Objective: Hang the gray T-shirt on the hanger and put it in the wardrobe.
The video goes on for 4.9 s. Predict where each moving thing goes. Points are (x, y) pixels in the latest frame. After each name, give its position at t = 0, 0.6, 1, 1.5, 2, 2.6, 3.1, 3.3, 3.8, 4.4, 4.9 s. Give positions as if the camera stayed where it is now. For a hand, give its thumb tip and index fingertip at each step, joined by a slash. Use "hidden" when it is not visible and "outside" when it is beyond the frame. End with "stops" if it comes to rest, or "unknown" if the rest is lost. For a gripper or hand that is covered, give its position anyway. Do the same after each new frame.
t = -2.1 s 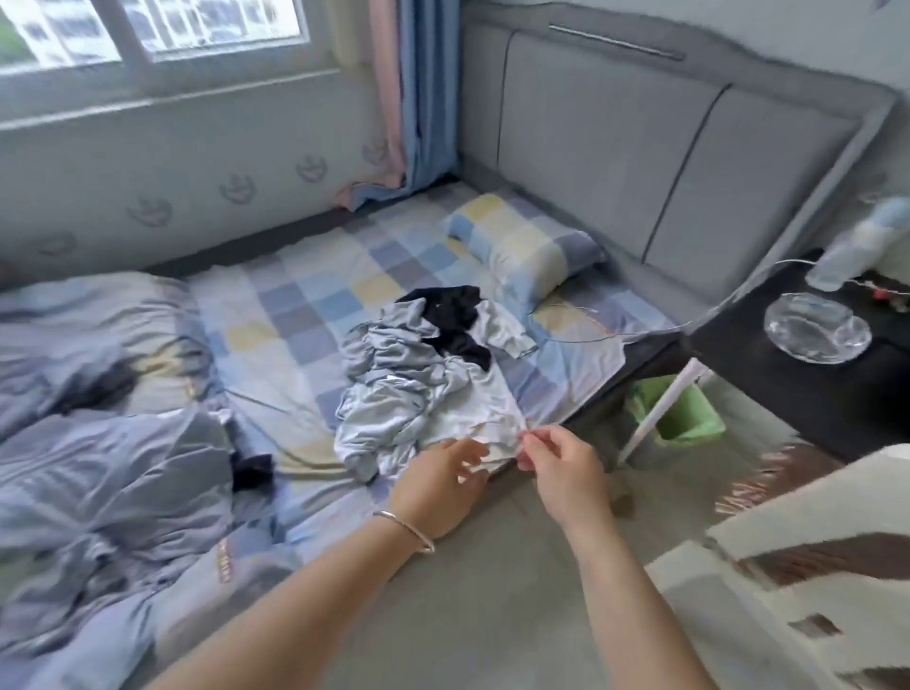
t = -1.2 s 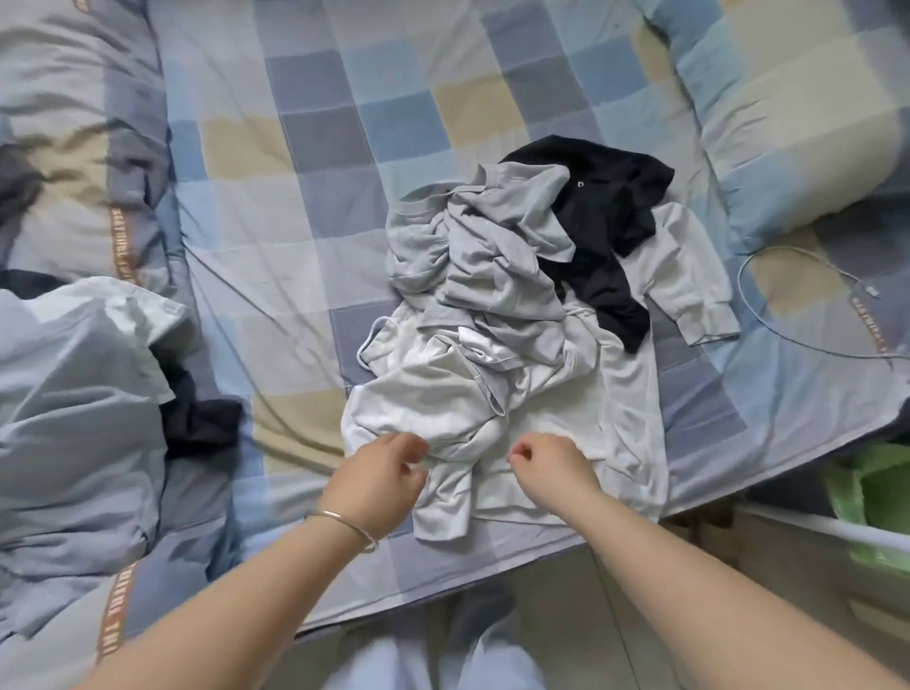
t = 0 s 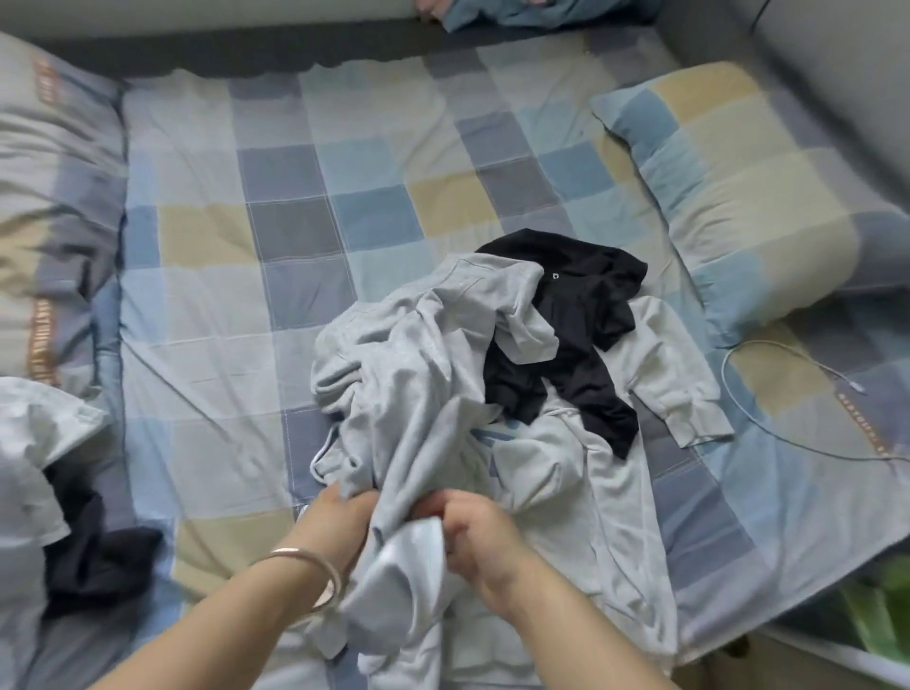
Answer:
gray T-shirt with black lettering: (412, 413) (410, 537) (409, 466) hidden hidden hidden hidden hidden hidden hidden hidden
left hand: (389, 492)/(389, 498) (293, 423)/(374, 482) unknown
right hand: (431, 526)/(412, 514) (435, 601)/(407, 576) (686, 625)/(657, 549) unknown

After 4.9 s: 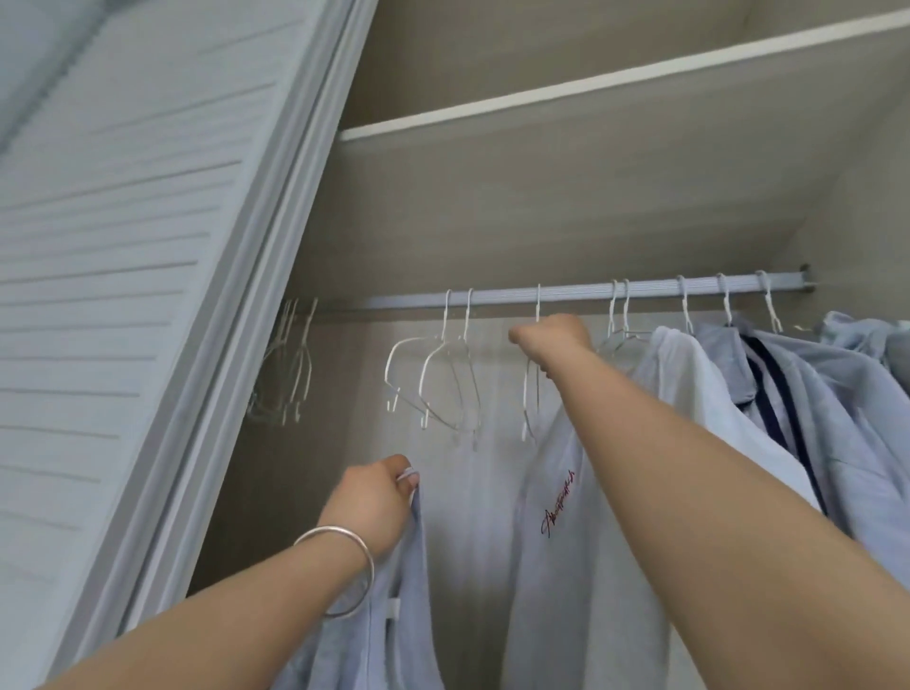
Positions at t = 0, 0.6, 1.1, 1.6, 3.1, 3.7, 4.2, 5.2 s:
gray T-shirt with black lettering: (377, 619) (384, 594) outside outside outside outside hidden outside
white wire hanger: (533, 370) (562, 381) (553, 579) outside outside outside outside outside
left hand: (414, 467)/(409, 490) (397, 518)/(390, 541) (368, 665)/(360, 676) outside outside outside outside outside
right hand: (511, 336)/(543, 339) (566, 411)/(554, 399) (569, 595)/(552, 626) outside outside outside outside unknown

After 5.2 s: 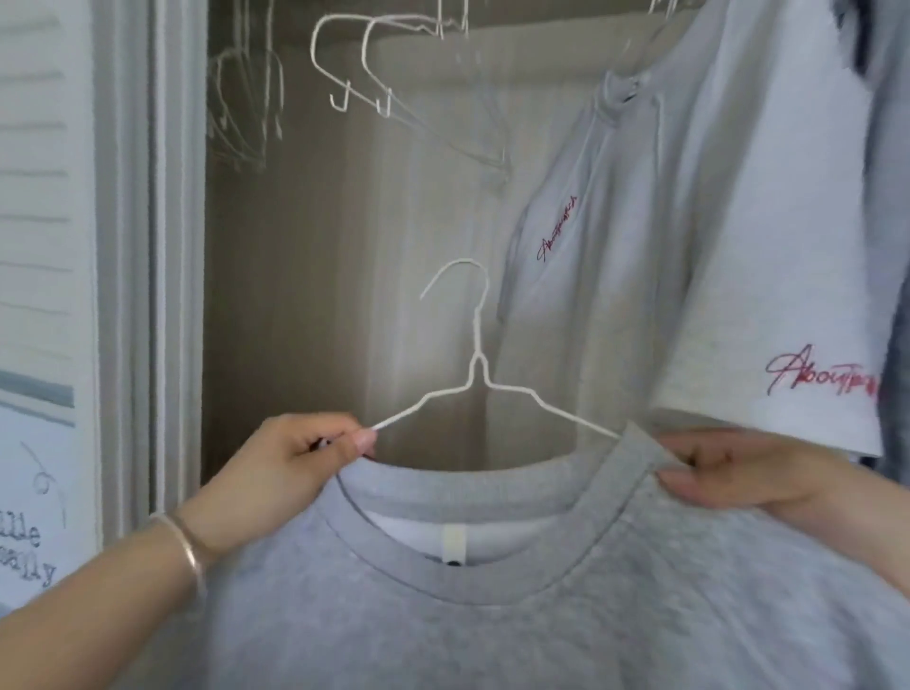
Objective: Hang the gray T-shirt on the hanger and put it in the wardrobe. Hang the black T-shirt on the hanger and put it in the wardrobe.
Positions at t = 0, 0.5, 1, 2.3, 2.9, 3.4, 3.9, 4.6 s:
gray T-shirt with black lettering: (483, 612) (650, 319) (581, 195) hidden hidden hidden hidden hidden
white wire hanger: (479, 387) (612, 17) outside hidden hidden hidden hidden hidden
left hand: (386, 425)/(365, 468) (535, 166)/(550, 174) (577, 132)/(560, 156) unknown

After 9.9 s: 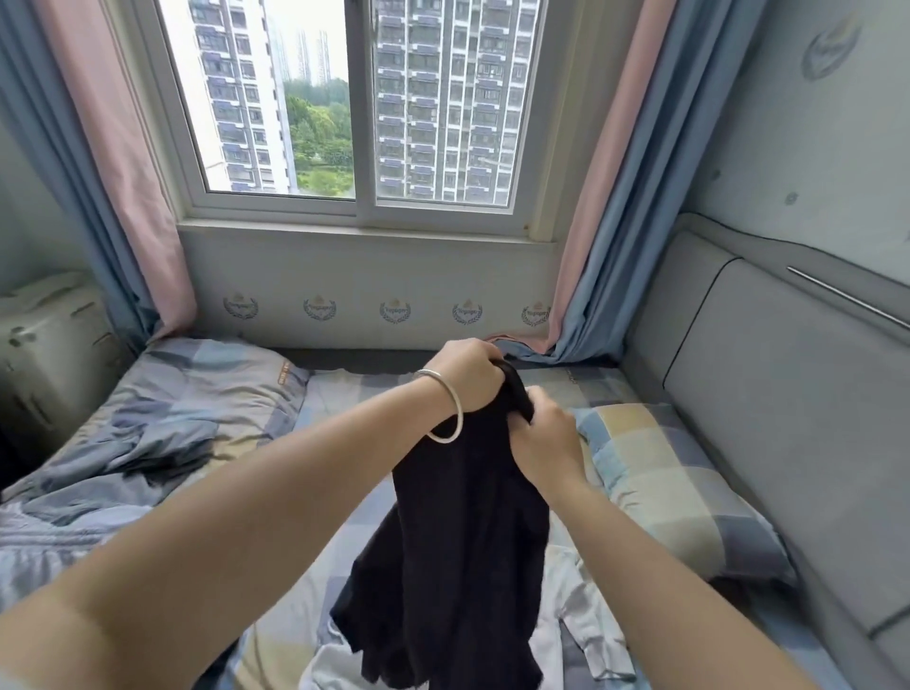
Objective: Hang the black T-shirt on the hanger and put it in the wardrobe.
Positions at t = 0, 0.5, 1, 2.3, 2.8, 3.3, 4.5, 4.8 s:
black T-shirt: (462, 548) (468, 552) outside hidden hidden hidden hidden hidden
left hand: (491, 364)/(505, 370) (372, 414)/(383, 423) (597, 601)/(616, 651) unknown
right hand: (514, 408)/(509, 413) (603, 450)/(593, 450) outside unknown

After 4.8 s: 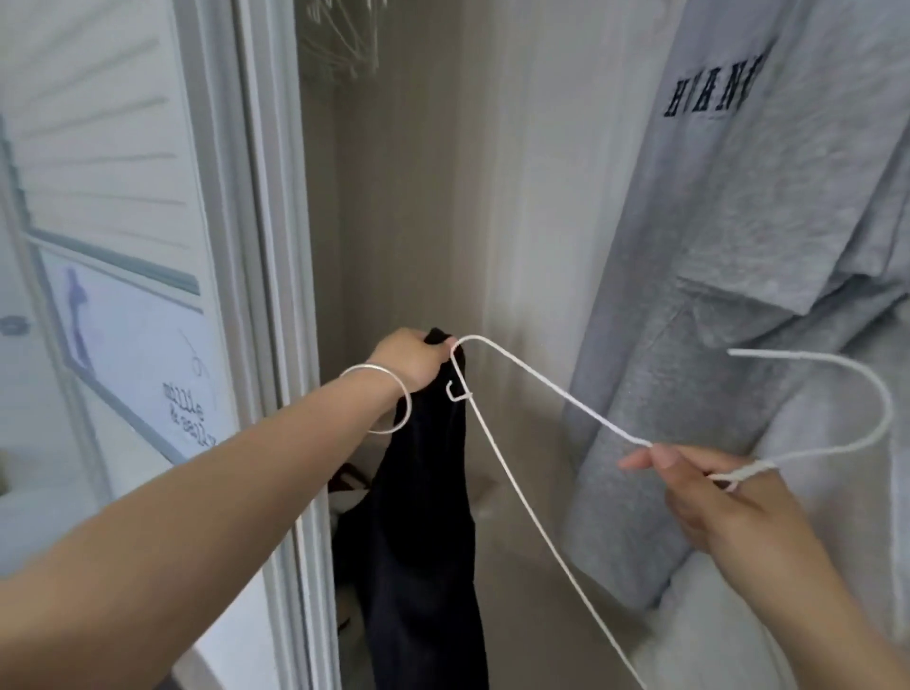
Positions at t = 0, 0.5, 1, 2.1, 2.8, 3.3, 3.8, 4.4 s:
black T-shirt: (419, 541) (464, 586) (459, 589) (544, 647) outside outside (644, 594) (631, 609)
white wire hanger: (611, 469) (545, 500) (579, 510) (588, 507) (540, 492) (681, 474) (864, 362) (768, 378)
left hand: (456, 332)/(448, 357) (558, 354)/(525, 392) (534, 443)/(474, 435) (533, 510)/(497, 515) (483, 477)/(456, 506) (482, 447)/(468, 463) (455, 454)/(448, 463) (496, 349)/(516, 397)
right hand: (659, 432)/(617, 461) (518, 461)/(496, 481) (545, 457)/(488, 440) (725, 526)/(690, 532) (574, 517)/(549, 488) (670, 469)/(665, 503) (892, 351)/(862, 398) (787, 367)/(777, 407)

